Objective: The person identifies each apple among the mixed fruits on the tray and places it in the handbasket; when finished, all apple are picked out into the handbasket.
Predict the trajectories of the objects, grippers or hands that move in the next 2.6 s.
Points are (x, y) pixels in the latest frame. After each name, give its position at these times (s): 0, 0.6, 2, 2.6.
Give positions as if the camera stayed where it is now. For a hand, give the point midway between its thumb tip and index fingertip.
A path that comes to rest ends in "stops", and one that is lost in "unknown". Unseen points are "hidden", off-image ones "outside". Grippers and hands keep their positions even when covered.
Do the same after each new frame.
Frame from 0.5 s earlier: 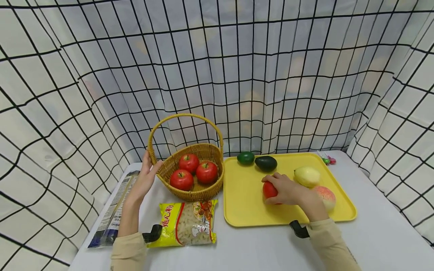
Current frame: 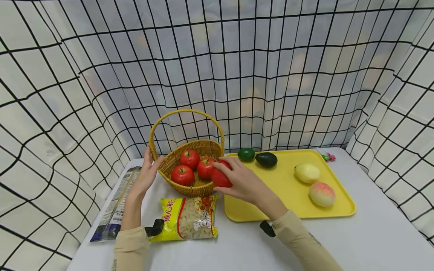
red apple: (222, 174) (199, 144) (203, 156) (203, 157)
right hand: (206, 177) (187, 147) (190, 156) (191, 157)

